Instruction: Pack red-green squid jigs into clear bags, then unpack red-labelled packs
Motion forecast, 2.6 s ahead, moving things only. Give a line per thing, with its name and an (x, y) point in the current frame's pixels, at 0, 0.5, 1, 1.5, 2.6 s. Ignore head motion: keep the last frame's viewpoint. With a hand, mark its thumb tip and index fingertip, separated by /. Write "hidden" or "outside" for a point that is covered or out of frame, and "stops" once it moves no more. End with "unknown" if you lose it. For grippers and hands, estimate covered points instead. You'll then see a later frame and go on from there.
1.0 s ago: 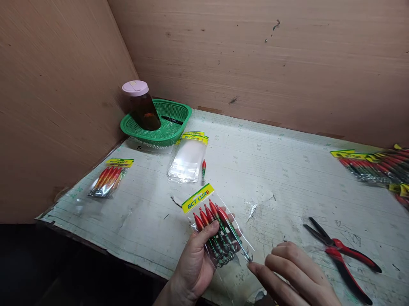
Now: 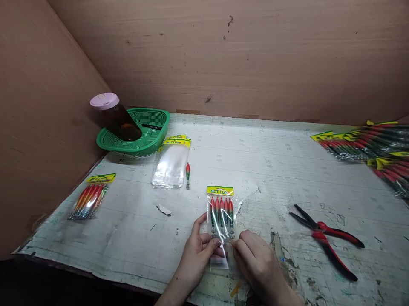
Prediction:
left hand: (224, 239)/(206, 217) (216, 240)/(207, 222) (218, 239)/(203, 220) (198, 246)/(200, 223) (208, 239)/(210, 247)
right hand: (238, 245)/(240, 261) (213, 252)/(211, 259) (231, 262)/(229, 271) (308, 240)/(299, 226) (239, 238)/(237, 242)

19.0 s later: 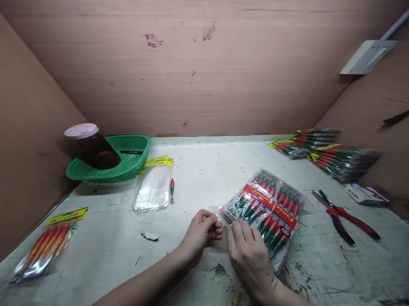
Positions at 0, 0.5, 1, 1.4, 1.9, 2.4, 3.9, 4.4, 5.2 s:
large clear bulk bag for jig packs: (263, 217) (259, 213) (264, 214) (270, 217) (267, 215) (267, 207) hidden (370, 197) (370, 197)
red-labelled Fortune jig pack: hidden hidden hidden hidden hidden hidden (220, 208) (225, 205) (232, 193)
left hand: (224, 218)/(217, 223) (222, 227)/(222, 228) unknown
right hand: (236, 234)/(232, 236) (221, 229)/(221, 230) (222, 231)/(224, 235) (238, 232)/(234, 242) (239, 231)/(238, 248) (252, 230)/(248, 238) unknown

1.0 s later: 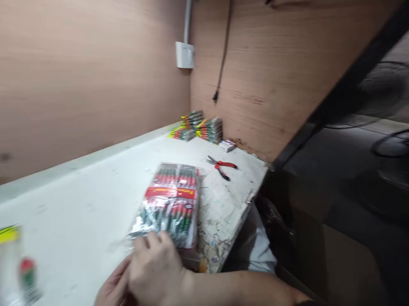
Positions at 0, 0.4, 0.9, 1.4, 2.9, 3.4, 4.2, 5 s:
large clear bulk bag for jig packs: (167, 207) (169, 207) (164, 209) (160, 203) hidden (198, 157) stops
red-labelled Fortune jig pack: hidden hidden hidden hidden (126, 235) (132, 227) (127, 212) (146, 197)
right hand: (131, 263)/(138, 262) (147, 247)/(146, 262) (143, 248)/(150, 265) (149, 238)/(149, 250) unknown

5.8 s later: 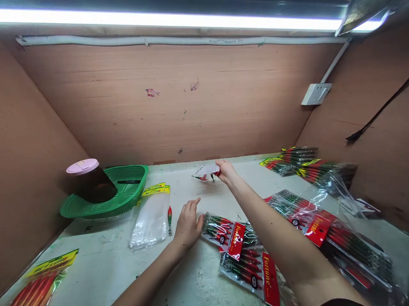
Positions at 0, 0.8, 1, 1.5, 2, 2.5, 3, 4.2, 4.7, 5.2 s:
red-labelled Fortune jig pack: (224, 235) (229, 214) (230, 222) (237, 212) (233, 203) (225, 178) (222, 160) hidden hidden hidden
red-labelled Fortune jig pack: (249, 236) (249, 236) (249, 236) (249, 236) (249, 236) (249, 236) (235, 230) (238, 212) (256, 213) (216, 171)
left hand: (202, 215)/(206, 198) (212, 209)/(215, 201) (211, 212)/(212, 210) (232, 244)/(220, 234) (200, 197)/(200, 203) (209, 183)/(212, 189) (225, 222)/(216, 227) (217, 208)/(218, 215) (220, 213)/(224, 216) (235, 262)/(238, 250)
right hand: (214, 153)/(212, 153) (231, 198)/(237, 208) (232, 200)/(234, 209) (240, 194)/(242, 204) (244, 189)/(242, 195) (225, 163)/(222, 167) (229, 154)/(229, 154) (246, 192)/(249, 199) unknown

